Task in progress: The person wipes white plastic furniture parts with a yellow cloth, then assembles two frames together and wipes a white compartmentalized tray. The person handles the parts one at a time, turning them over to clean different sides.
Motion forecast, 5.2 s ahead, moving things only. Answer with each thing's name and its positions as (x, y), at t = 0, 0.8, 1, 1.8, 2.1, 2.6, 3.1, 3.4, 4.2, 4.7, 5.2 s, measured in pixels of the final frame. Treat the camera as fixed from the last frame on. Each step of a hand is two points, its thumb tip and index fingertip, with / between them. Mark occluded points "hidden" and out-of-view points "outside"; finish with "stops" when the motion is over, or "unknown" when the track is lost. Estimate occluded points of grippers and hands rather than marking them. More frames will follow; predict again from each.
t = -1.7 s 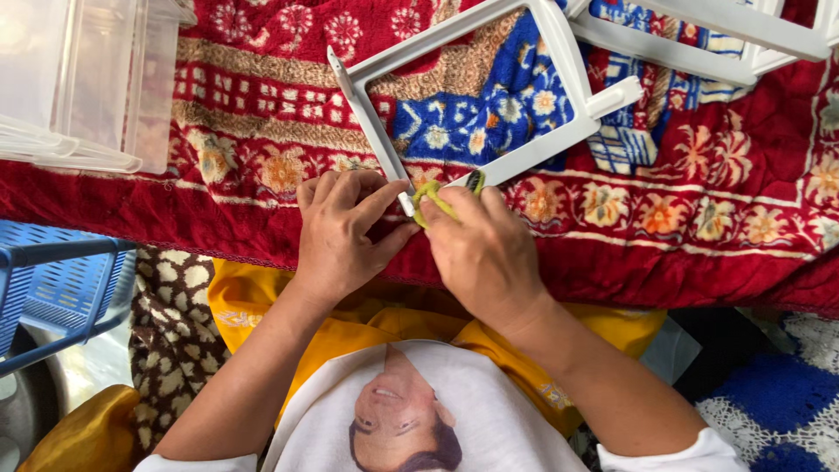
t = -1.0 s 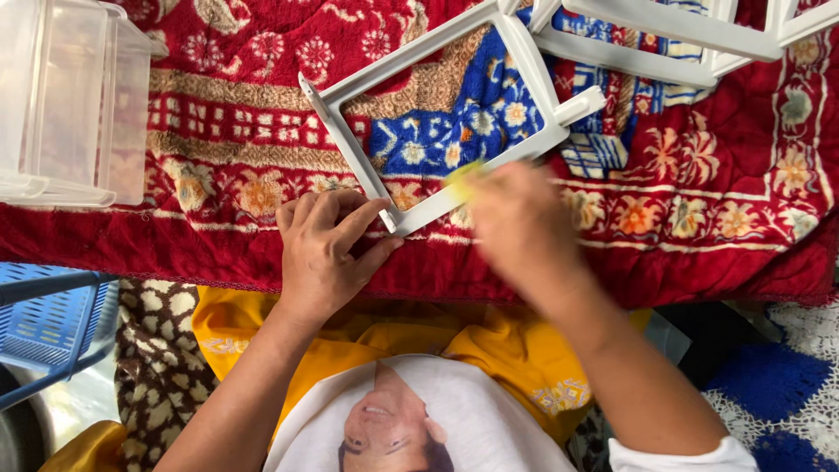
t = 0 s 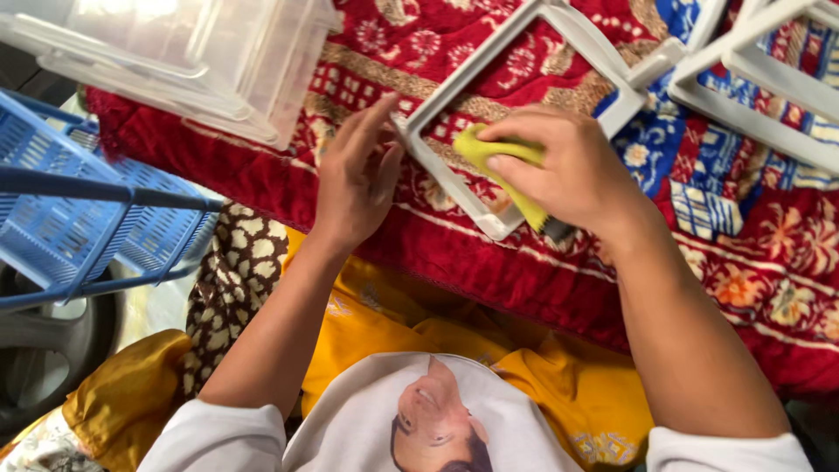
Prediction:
yellow cloth with dark edge: (505, 170) (459, 153) (460, 164) (503, 204) (429, 119) (454, 92) (491, 53) (538, 3) (588, 61) (601, 74) (636, 100)
left hand: (396, 148)/(390, 98) (416, 150)/(405, 109) (416, 152)/(405, 114) (420, 157)/(403, 108) (419, 157)/(396, 112) (418, 159)/(399, 117) (420, 156)/(399, 115) (421, 155)/(400, 114) (423, 155)/(401, 118) (428, 186)/(411, 150) (500, 243)/(492, 211)
right hand: (490, 161)/(483, 134) (441, 148)/(435, 131) (468, 180)/(456, 170) (478, 199)/(470, 185) (430, 134)/(430, 128) (465, 108)/(463, 100) (496, 72)/(494, 63) (541, 17)/(550, 5) (595, 80)/(612, 75) (601, 101)/(612, 71) (629, 123)/(633, 110)

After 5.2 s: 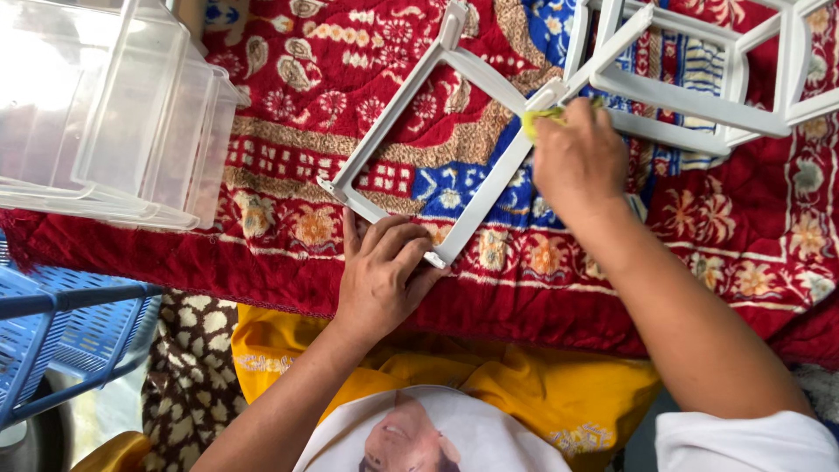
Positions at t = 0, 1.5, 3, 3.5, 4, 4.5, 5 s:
white plastic single frame with legs: (439, 151) (438, 141) (428, 151) (420, 150) (451, 174) (443, 157) (442, 152)
yellow cloth with dark edge: (540, 122) (502, 280) (594, 240) (541, 254) (540, 284) (504, 236) (546, 246)
left hand: (443, 272)/(429, 244) (452, 263)/(438, 237) (336, 191)/(345, 145) (464, 235)/(464, 191) (445, 270)/(467, 248) (448, 286)/(450, 242) (422, 264)/(432, 245)
right hand: (539, 142)/(540, 130) (492, 255)/(479, 236) (603, 210)/(596, 186) (534, 219)/(526, 205) (515, 257)/(501, 244) (497, 250)/(501, 228) (543, 252)/(552, 240)

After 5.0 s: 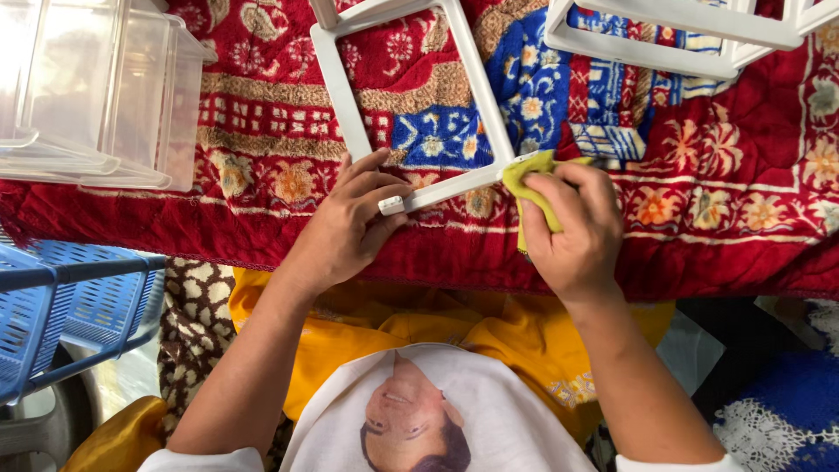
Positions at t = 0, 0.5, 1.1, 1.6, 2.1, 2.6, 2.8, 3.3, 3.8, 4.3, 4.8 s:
white plastic single frame with legs: (413, 94) (411, 88) (397, 101) (398, 98) (392, 109) (392, 97) (392, 98) (444, 101) (417, 103) (392, 93) (363, 89)
yellow cloth with dark edge: (528, 190) (486, 237) (404, 234) (415, 161) (565, 146) (587, 169) (644, 172) (695, 184) stops
white plastic two-tier frame: (675, 20) (675, 20) (675, 20) (675, 20) (675, 20) (675, 20) (675, 20) (675, 20) (675, 20) (675, 20) outside
left hand: (402, 220)/(410, 199) (337, 190)/(339, 175) (407, 230)/(385, 191) (407, 225)/(387, 198) (335, 202)/(314, 161) (307, 174)/(292, 128) (298, 153)/(294, 125) (307, 101)/(307, 77) (279, 46)/outside (326, 170)/(280, 137) (295, 151)/(261, 122)
right hand: (529, 198)/(537, 183) (472, 204)/(455, 192) (409, 214)/(397, 190) (444, 170)/(437, 155) (594, 119)/(601, 100) (596, 144)/(605, 121) (641, 147)/(659, 119) (559, 118)/(591, 37) (480, 202)/(498, 186) (466, 180)/(484, 143) outside

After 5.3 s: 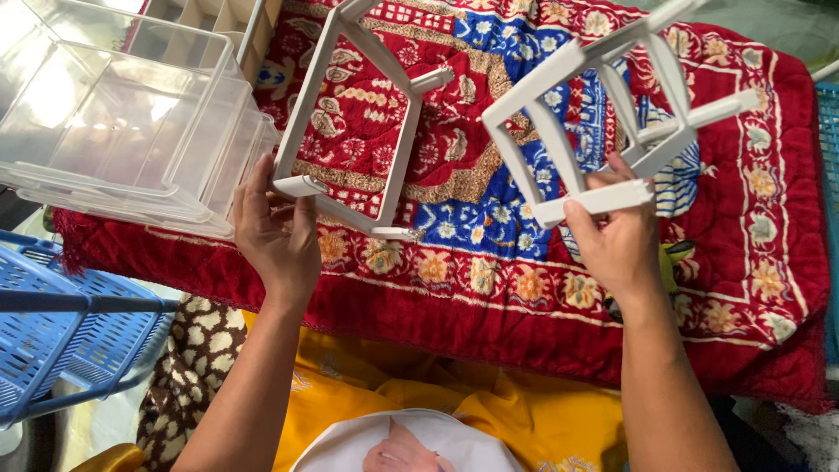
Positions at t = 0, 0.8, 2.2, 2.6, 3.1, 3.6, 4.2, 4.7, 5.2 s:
white plastic single frame with legs: (354, 121) (351, 118) (400, 132) (403, 130) (408, 130) (407, 131) (408, 131) (415, 133) (414, 134)
white plastic two-tier frame: (596, 125) (550, 147) (528, 148) (520, 148) (517, 145) (515, 154) stops
left hand: (306, 189)/(268, 157) (341, 206)/(300, 157) (406, 242)/(399, 218) (423, 233)/(413, 210) (427, 234)/(419, 209) (429, 235)/(420, 212) (432, 233)/(423, 207) (432, 232)/(435, 212) (436, 235)/(439, 213)
right hand: (567, 206)/(569, 186) (494, 219)/(520, 160) (590, 239)/(578, 189) (579, 233)/(567, 182) (580, 232)/(568, 183) (507, 249)/(530, 223) (503, 229)/(514, 217) (500, 229)/(509, 220) (503, 230)/(514, 224)

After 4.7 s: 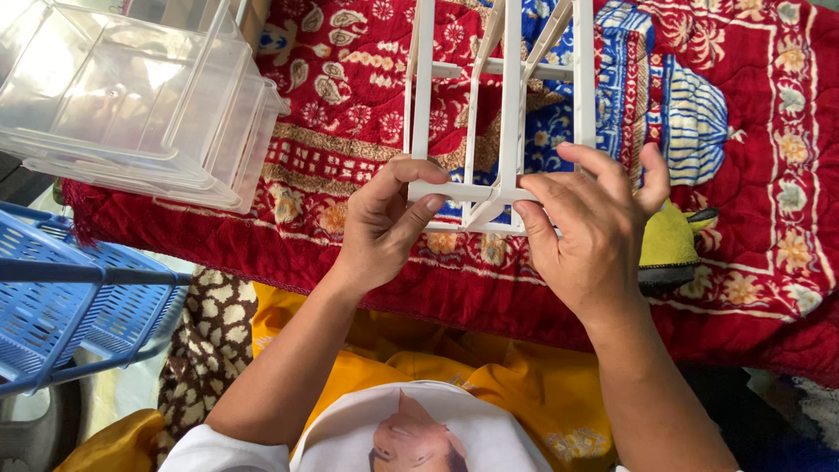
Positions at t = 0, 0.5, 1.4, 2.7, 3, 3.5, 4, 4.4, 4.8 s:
left hand: (440, 201)/(443, 180) (444, 205)/(447, 180) (462, 213)/(451, 197) (467, 201)/(455, 184) (464, 193)/(453, 174) (473, 196)/(459, 178) (472, 197)/(460, 180) (464, 199)/(434, 134) (407, 183)/(392, 116)
right hand: (513, 197)/(522, 187) (516, 198)/(528, 192) (507, 213)/(520, 196) (522, 199)/(535, 188) (539, 190)/(554, 175) (520, 196)/(535, 187) (525, 199)/(534, 183) (523, 199)/(530, 183) (523, 209)/(567, 160)

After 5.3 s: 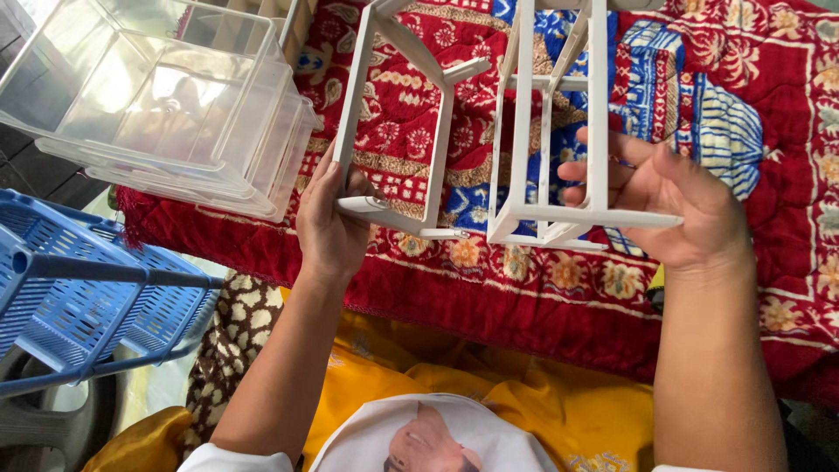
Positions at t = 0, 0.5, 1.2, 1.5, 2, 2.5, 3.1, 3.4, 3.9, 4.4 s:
white plastic single frame with legs: (396, 118) (399, 120) (400, 116) (415, 113) (403, 116) (441, 114) (461, 117) stops
white plastic two-tier frame: (553, 115) (527, 117) (563, 118) (561, 122) (548, 116) (563, 113) (567, 120) stops
left hand: (333, 166)/(346, 131) (328, 166)/(344, 136) (367, 163)/(366, 121) (427, 181)/(438, 161) (460, 197)/(447, 199) (509, 194)/(494, 191) (531, 189)/(513, 189) stops
right hand: (668, 150)/(585, 143) (602, 176)/(549, 141) (624, 219)/(598, 142) (624, 210)/(638, 109) (552, 193)/(557, 174) (567, 206)/(581, 192) stops

